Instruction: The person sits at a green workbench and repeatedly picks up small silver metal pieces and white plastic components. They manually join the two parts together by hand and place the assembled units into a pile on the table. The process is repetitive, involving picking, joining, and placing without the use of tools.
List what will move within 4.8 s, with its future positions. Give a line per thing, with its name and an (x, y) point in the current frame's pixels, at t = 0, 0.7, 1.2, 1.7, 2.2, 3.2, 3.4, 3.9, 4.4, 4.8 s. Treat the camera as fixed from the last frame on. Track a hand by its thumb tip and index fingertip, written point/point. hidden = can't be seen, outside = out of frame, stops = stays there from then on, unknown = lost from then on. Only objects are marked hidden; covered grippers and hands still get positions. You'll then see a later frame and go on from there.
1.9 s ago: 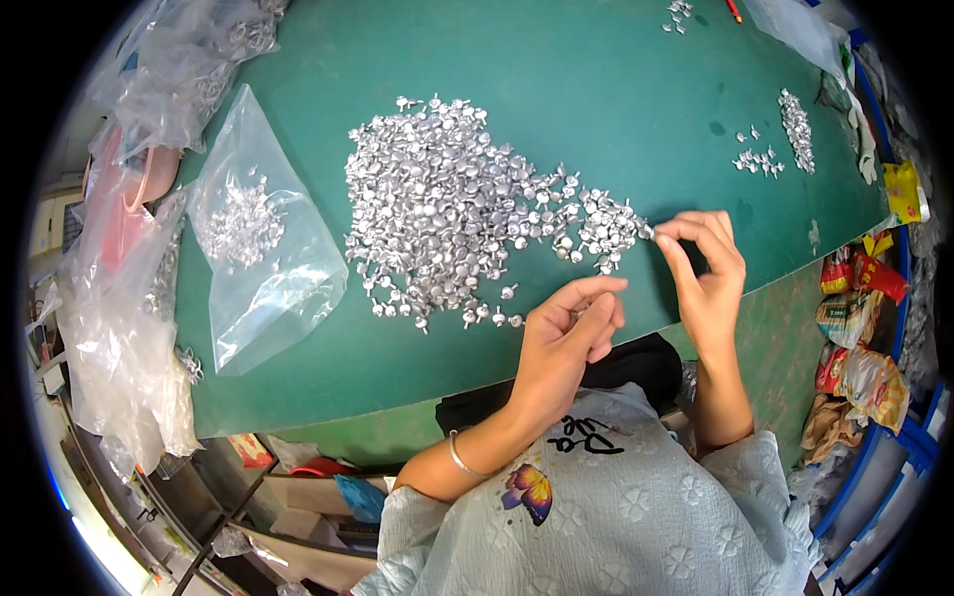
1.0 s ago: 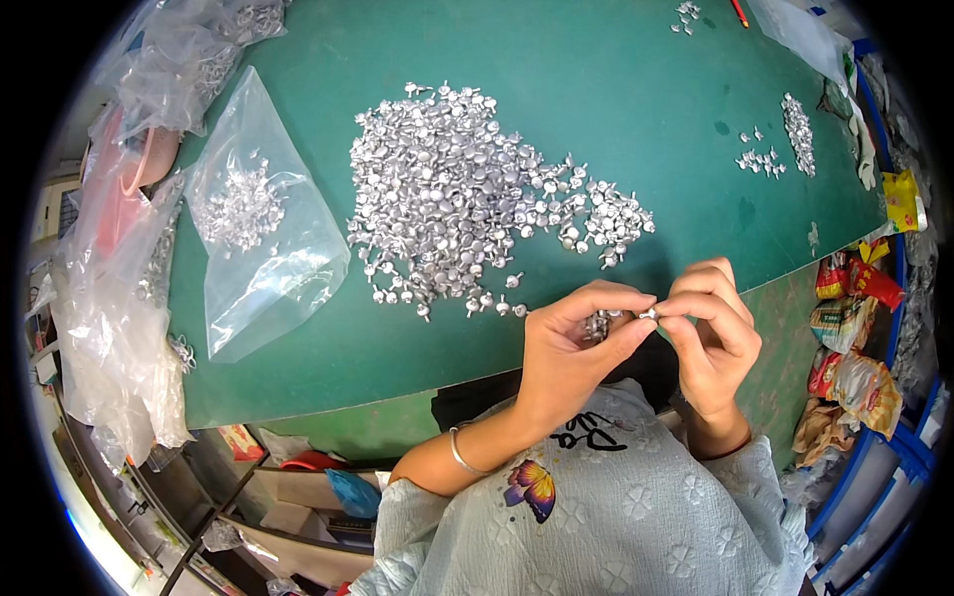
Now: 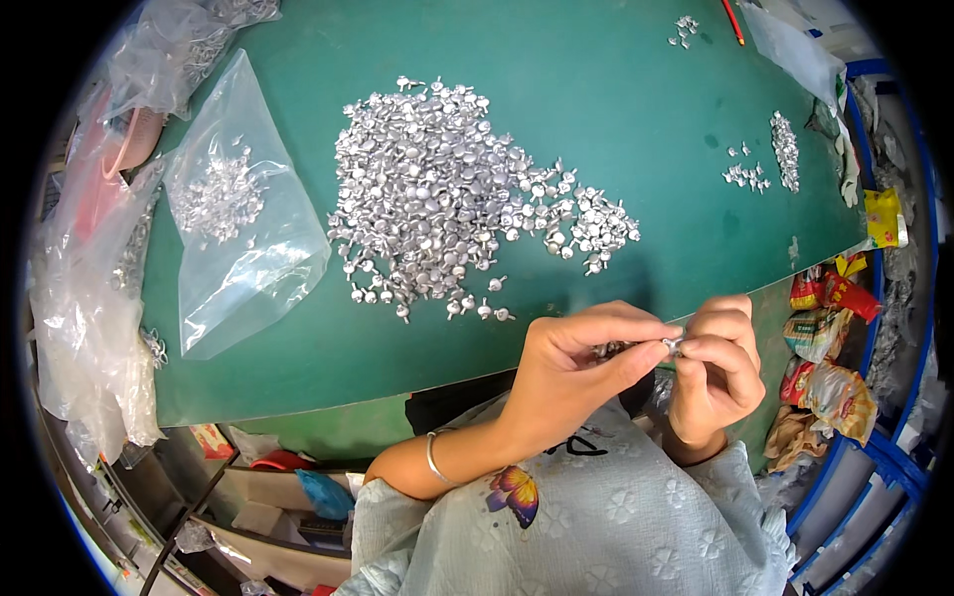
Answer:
handful of small silver metal pieces: (611, 350) (614, 355) (615, 362) (614, 362) (626, 376) (615, 397) (614, 397) (613, 400) stops
small silver metal piece: (672, 344) (679, 351) (684, 357) (682, 361) (709, 371) (703, 392) (702, 395) (701, 401) stops
left hand: (648, 354)/(669, 335) (651, 356)/(673, 343) (653, 363)/(676, 346) (655, 364)/(673, 352) (675, 381)/(693, 366) (678, 407)/(687, 393) (672, 408)/(684, 397) (665, 410)/(682, 399) stops
right hand: (659, 352)/(679, 341) (664, 359)/(681, 350) (672, 362)/(688, 356) (676, 365)/(690, 356) (711, 370)/(718, 357) (702, 397)/(714, 371) (702, 399)/(712, 379) (694, 398)/(706, 390) (690, 407)/(706, 396) (694, 417)/(706, 395)

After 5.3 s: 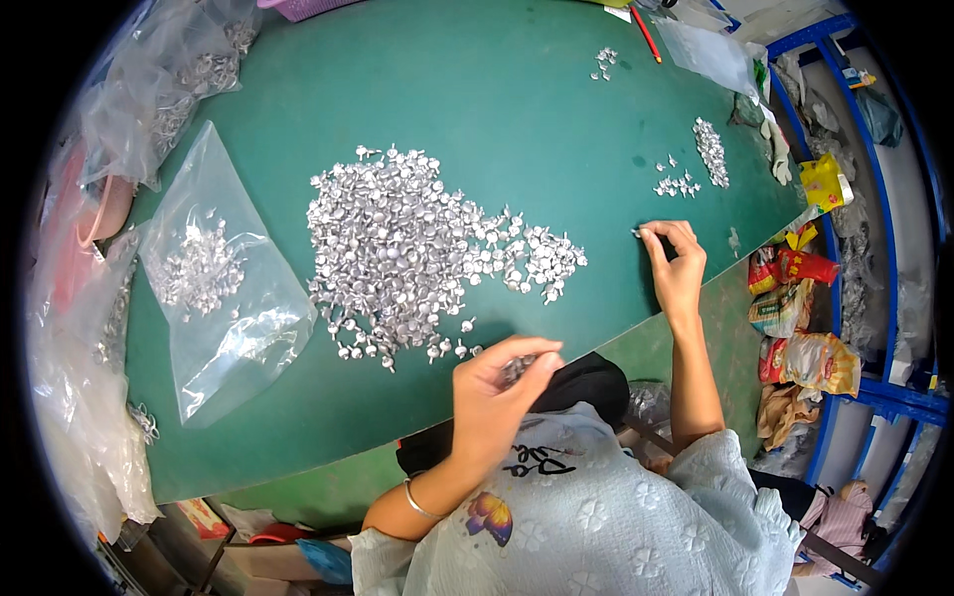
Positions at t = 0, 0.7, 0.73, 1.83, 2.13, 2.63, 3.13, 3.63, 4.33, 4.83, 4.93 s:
handful of small silver metal pieces: (516, 368) (518, 361) (517, 361) (559, 367) (564, 374) (556, 356) (552, 353) (548, 350) (555, 360) (565, 364) (565, 367)
small silver metal piece: (581, 261) (583, 255) (584, 255) (607, 341) (614, 346) (597, 349) hidden hidden hidden hidden hidden
small silver metal piece: hidden hidden hidden (580, 260) (580, 260) (580, 260) (586, 273) (593, 332) (600, 346) (612, 355) (615, 357)
left hand: (552, 357)/(556, 345) (545, 354)/(548, 341) (545, 354)/(547, 340) (598, 361)/(607, 329) (600, 367)/(616, 335) (584, 355)/(587, 346) (553, 329)/(570, 322) (583, 346)/(584, 326) (588, 361)/(593, 342) (600, 368)/(605, 351) (601, 371)/(608, 355)
right hand: (647, 232)/(649, 230) (588, 258)/(592, 249) (588, 258)/(592, 250) (606, 348)/(622, 331) (610, 355)/(627, 338) (607, 335)/(616, 324) (591, 281)/(597, 274) (597, 340)/(605, 325) (600, 356)/(615, 338) (611, 365)/(624, 350) (612, 368)/(626, 353)

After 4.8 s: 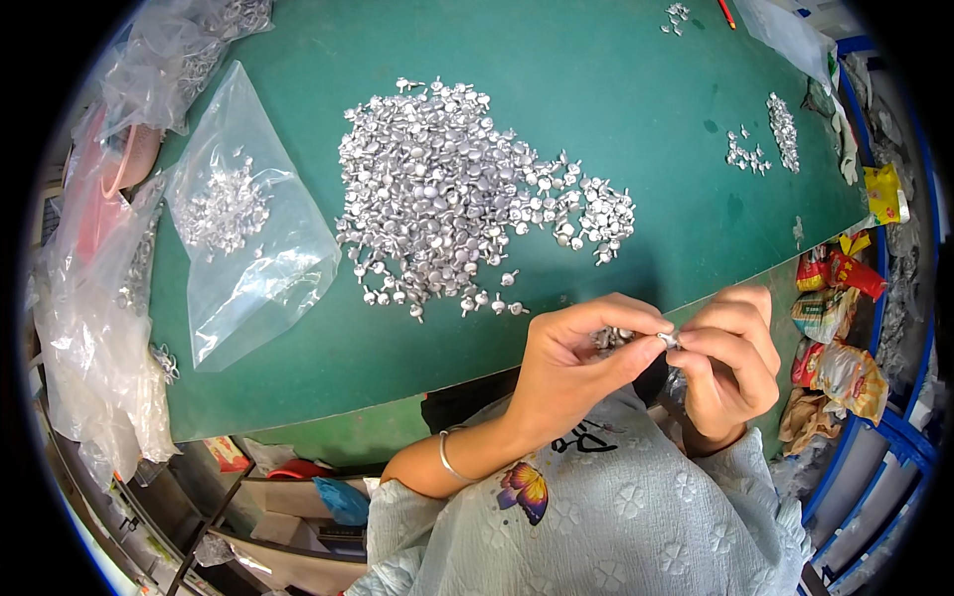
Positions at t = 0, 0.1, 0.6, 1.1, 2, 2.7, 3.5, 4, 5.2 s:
handful of small silver metal pieces: (613, 338) (612, 342) (617, 352) (610, 357) (582, 334) (586, 325) (582, 306) (579, 293) hidden
small silver metal piece: (669, 340) (672, 343) (678, 356) (671, 368) (599, 317) (600, 309) hidden hidden hidden
small silver metal piece: hidden hidden hidden hidden (626, 202) (646, 193) stops
small silver metal piece: hidden hidden hidden hidden hidden hidden (617, 220) (635, 278) hidden
left hand: (649, 349)/(659, 331) (650, 353)/(661, 336) (658, 364)/(671, 347) (651, 370)/(661, 351) (591, 300)/(608, 303) (596, 288)/(620, 285) (595, 282)/(619, 280) (622, 289)/(620, 261) (477, 229)/(502, 218)
right hand: (663, 348)/(681, 334) (664, 352)/(683, 338) (666, 364)/(686, 351) (664, 360)/(681, 349) (638, 213)/(641, 205) (650, 218)/(656, 202) (623, 232)/(630, 215) (650, 288)/(653, 270) outside

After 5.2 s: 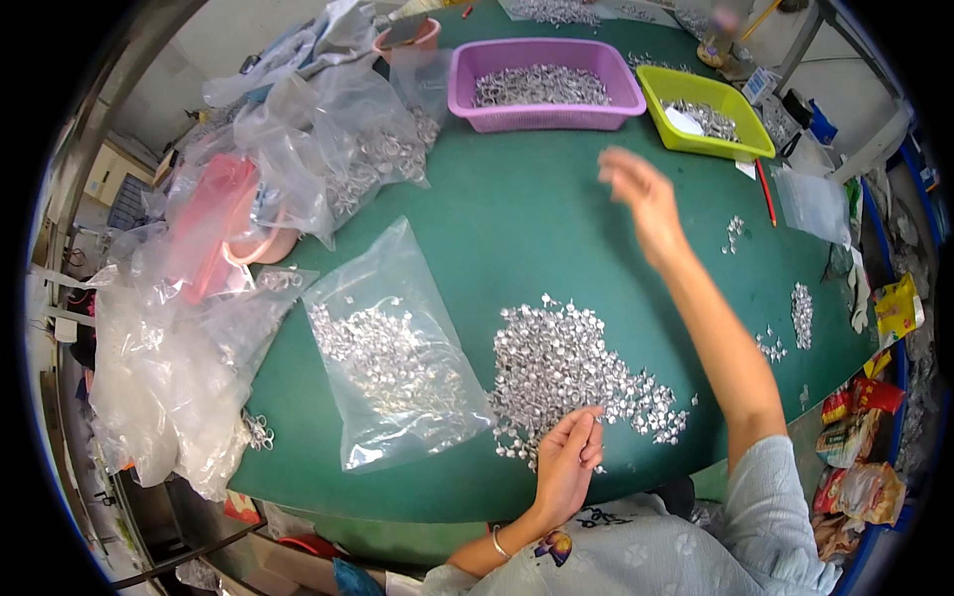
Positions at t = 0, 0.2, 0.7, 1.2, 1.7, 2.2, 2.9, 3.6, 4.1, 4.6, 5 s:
handful of small silver metal pieces: hidden hidden (610, 479) (643, 466) (655, 482) (642, 482) (627, 482) (646, 480) (637, 467) (635, 461) (643, 455)
small silver metal piece: (693, 399) (693, 399) (698, 398) (697, 445) (701, 475) (721, 399) hidden hidden hidden hidden hidden
small silver metal piece: hidden hidden hidden hidden hidden hidden (678, 412) (688, 467) (666, 453) (662, 444) (667, 441)
small silver metal piece: hidden hidden hidden hidden hidden hidden hidden hidden hidden (760, 348) (777, 396)
left hand: (586, 418)/(601, 411) (588, 422)/(603, 414) (622, 452)/(635, 435) (671, 461)/(672, 438) (685, 479)/(692, 466) (648, 451)/(662, 444) (634, 456)/(645, 442) (680, 477)/(685, 459) (663, 461)/(664, 445) (657, 452)/(660, 439) (664, 449)/(666, 435)
right hand: (612, 183)/(605, 165) (632, 271)/(621, 259) (699, 406)/(704, 397) (696, 449)/(702, 443) (698, 481)/(708, 470) (726, 401)/(731, 399) (684, 413)/(686, 407) (692, 458)/(681, 463) (737, 393)/(738, 389) (761, 353)/(761, 353) (779, 400)/(774, 395)

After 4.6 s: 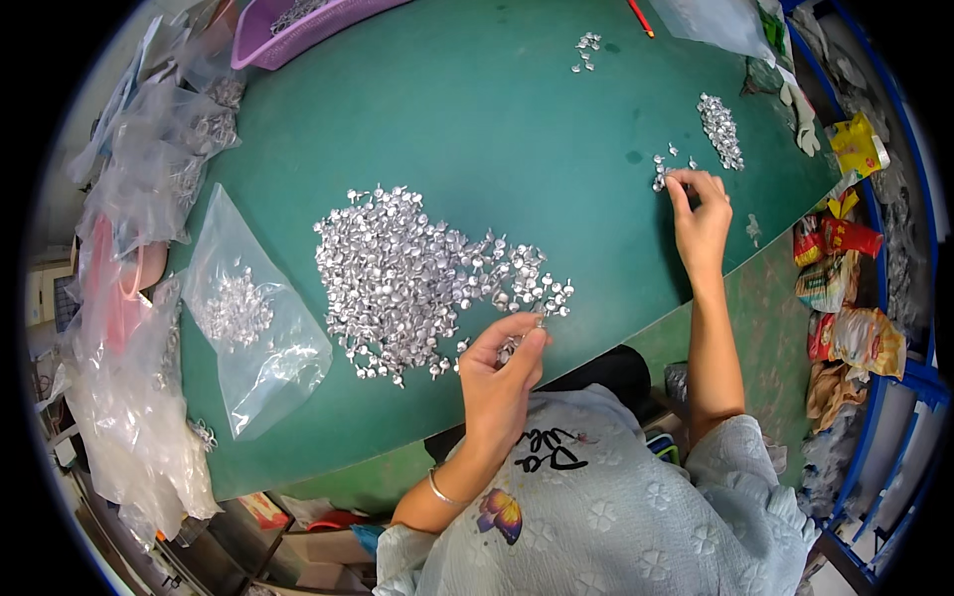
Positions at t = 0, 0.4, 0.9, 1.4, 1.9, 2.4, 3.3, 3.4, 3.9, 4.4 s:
handful of small silver metal pieces: (507, 350) (515, 341) (521, 359) (528, 381) (532, 398) (533, 385) (522, 363) (527, 365) (523, 372) (480, 413)
small silver metal piece: (540, 322) (546, 316) (561, 326) (586, 357) (588, 377) (579, 367) hidden hidden hidden hidden
small silver metal piece: (666, 174) (691, 226) (674, 178) hidden hidden hidden hidden hidden hidden hidden
small silver metal piece: hidden hidden hidden hidden hidden hidden (570, 341) (567, 351) (566, 367) (508, 416)
left hand: (533, 333)/(537, 314) (541, 327)/(543, 308) (544, 333)/(567, 316) (569, 361)/(580, 360) (577, 385)/(582, 385) (571, 377)/(572, 371) (545, 361)/(552, 339) (556, 361)/(560, 338) (556, 366)/(560, 357) (497, 400)/(504, 410)
right hand: (669, 180)/(671, 181) (697, 232)/(685, 225) (677, 191)/(681, 186) (585, 370)/(589, 347) (579, 396)/(583, 365) (584, 376)/(580, 367) (576, 346)/(574, 337) (573, 357)/(570, 347) (569, 370)/(567, 358) (528, 302)/(525, 262)

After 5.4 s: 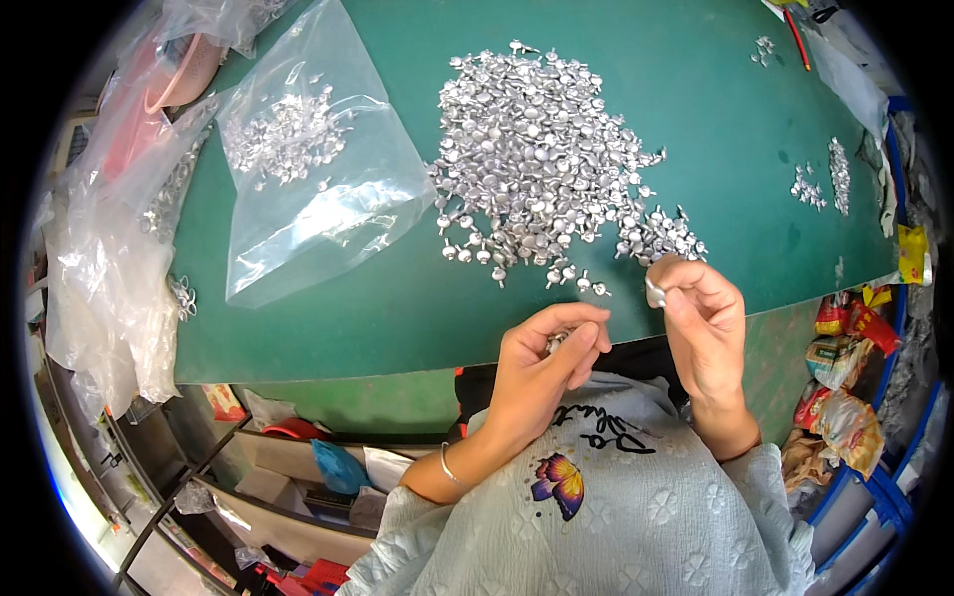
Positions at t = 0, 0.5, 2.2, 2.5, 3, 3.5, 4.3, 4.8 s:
handful of small silver metal pieces: (556, 343) (568, 335) hidden (588, 317) hidden hidden hidden (530, 331)
small silver metal piece: (654, 294) (751, 221) hidden hidden hidden hidden hidden hidden
small silver metal piece: hidden hidden (667, 222) (764, 196) hidden hidden hidden hidden
left hand: (591, 328)/(606, 312) (599, 319)/(616, 308) (618, 299)/(635, 291) (619, 301)/(637, 294) (616, 295)/(634, 287) (624, 298)/(643, 292) (580, 279)/(603, 271) (531, 281)/(553, 267)
right hand: (660, 301)/(653, 289) (762, 230)/(754, 226) (678, 230)/(685, 223) (765, 208)/(771, 203) (784, 198)/(783, 199) (759, 234)/(749, 233) (659, 196)/(661, 135) (613, 262)/(599, 225)

